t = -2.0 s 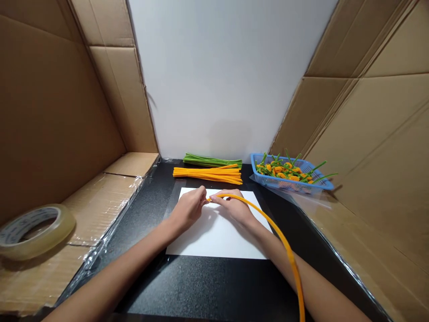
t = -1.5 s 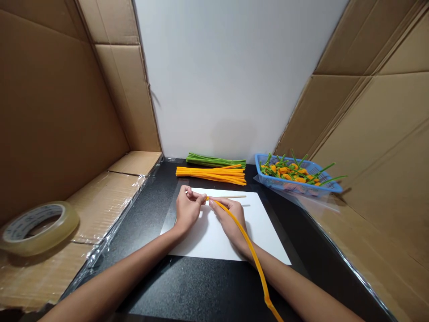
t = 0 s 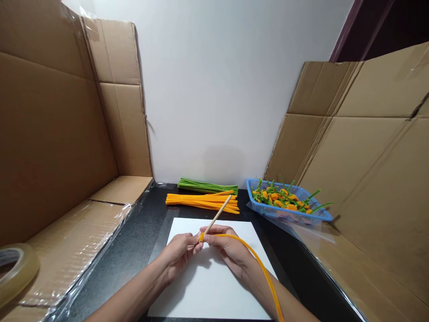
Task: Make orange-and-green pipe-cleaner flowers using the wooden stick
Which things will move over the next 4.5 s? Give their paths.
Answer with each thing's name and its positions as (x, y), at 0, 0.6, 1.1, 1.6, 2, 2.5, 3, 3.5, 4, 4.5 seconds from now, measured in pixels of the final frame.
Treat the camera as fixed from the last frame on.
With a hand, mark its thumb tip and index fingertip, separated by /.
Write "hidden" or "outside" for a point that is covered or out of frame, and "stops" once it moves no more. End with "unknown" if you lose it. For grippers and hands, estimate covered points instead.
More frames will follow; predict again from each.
thin wooden stick: (216, 217) (223, 221) (228, 230) (224, 220) (216, 210) (212, 216) (214, 216) (215, 219) (224, 217) (207, 217)
long orange pipe cleaner: (255, 255) (253, 253) (250, 256) (248, 257) (266, 256) (269, 268) (267, 272) (274, 273) (271, 270) (265, 280)
left hand: (205, 238)/(199, 236) (206, 238)/(207, 237) (200, 231)/(203, 232) (199, 232)/(205, 233) (211, 234)/(210, 247) (207, 235)/(209, 243) (209, 238)/(207, 250) (209, 244)/(200, 253) (212, 242)/(206, 227) (208, 239)/(203, 228)

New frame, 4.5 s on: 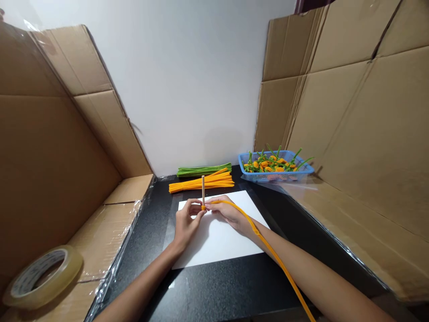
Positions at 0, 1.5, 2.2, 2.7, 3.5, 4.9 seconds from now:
thin wooden stick: (203, 193) (207, 189) (210, 195) (215, 190) (215, 195) (217, 191)
long orange pipe cleaner: (255, 227) (262, 220) (263, 219) (262, 222) (263, 224) (264, 219)
left hand: (207, 210)/(202, 202) (210, 210)/(209, 203) (204, 202)/(204, 206) (203, 208)/(202, 213) (204, 209)/(199, 216) (205, 202)/(196, 218)
right hand: (203, 205)/(201, 205) (206, 207)/(207, 211) (205, 206)/(205, 206) (208, 201)/(210, 201) (205, 203)/(209, 207) (208, 207)/(207, 203)

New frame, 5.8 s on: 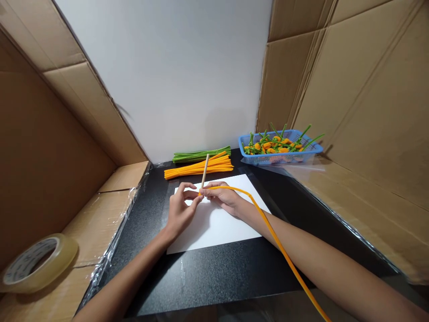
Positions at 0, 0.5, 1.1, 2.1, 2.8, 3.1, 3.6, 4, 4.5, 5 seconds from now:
thin wooden stick: (204, 176) (205, 180) (212, 176) (206, 178) (208, 177) (208, 177) (207, 178) (205, 178) (208, 178) (209, 180)
long orange pipe cleaner: (260, 211) (263, 206) (264, 207) (260, 205) (259, 208) (257, 205) (255, 206) (254, 199) (255, 199) (251, 203)
left hand: (205, 197)/(196, 190) (205, 197)/(198, 190) (205, 200)/(203, 203) (204, 194)/(206, 204) (203, 198)/(199, 203) (201, 189)/(206, 202) (203, 197)/(199, 200) (203, 196)/(201, 187) (200, 194)/(199, 194) (206, 198)/(200, 188)

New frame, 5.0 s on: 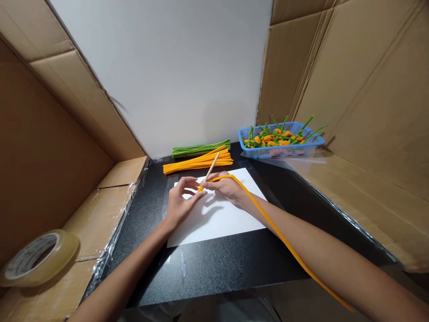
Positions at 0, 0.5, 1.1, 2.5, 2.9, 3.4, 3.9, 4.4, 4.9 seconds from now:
long orange pipe cleaner: (251, 196) (248, 192) (248, 193) (249, 192) (248, 193) (247, 194) (247, 190) (247, 183) (249, 178)

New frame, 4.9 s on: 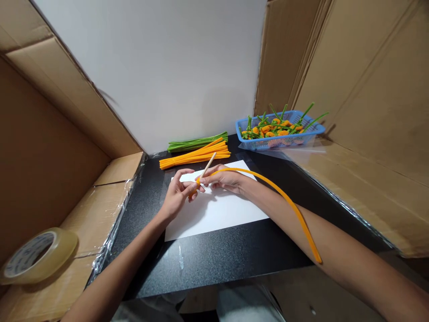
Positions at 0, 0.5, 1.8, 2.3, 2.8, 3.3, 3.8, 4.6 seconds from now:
thin wooden stick: (202, 174) (202, 174) (198, 173) (207, 178) (199, 173) (195, 171) stops
long orange pipe cleaner: (245, 171) (243, 157) (229, 164) (223, 163) (221, 166) (220, 161) stops
left hand: (200, 183)/(194, 174) (201, 187)/(198, 181) (198, 181)/(193, 183) (201, 184)/(201, 181) (196, 185)/(194, 185) (194, 187)/(194, 180) stops
right hand: (199, 183)/(199, 185) (194, 182)/(197, 182) (196, 179)/(205, 177) (199, 189)/(203, 189) (200, 181)/(200, 179) (196, 175)/(198, 177) (195, 171)/(200, 177) (196, 169)/(197, 176)

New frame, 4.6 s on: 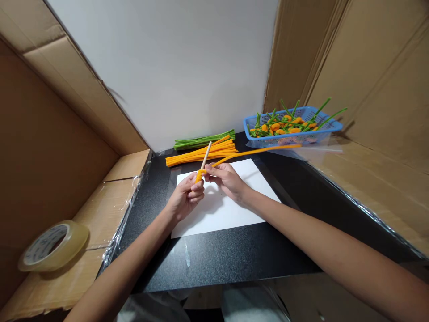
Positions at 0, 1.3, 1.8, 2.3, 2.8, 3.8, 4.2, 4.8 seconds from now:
thin wooden stick: (202, 168) (201, 173) (201, 173) (199, 175) (198, 174) (197, 175) (198, 175) (200, 176)
long orange pipe cleaner: (226, 158) (221, 162) (220, 162) (222, 166) (218, 166) (213, 165) (210, 168) (209, 168)
right hand: (203, 167)/(204, 174) (202, 169)/(203, 175) (200, 172)/(200, 175) (197, 175)/(198, 177) (198, 171)/(198, 177) (197, 175)/(197, 179) stops

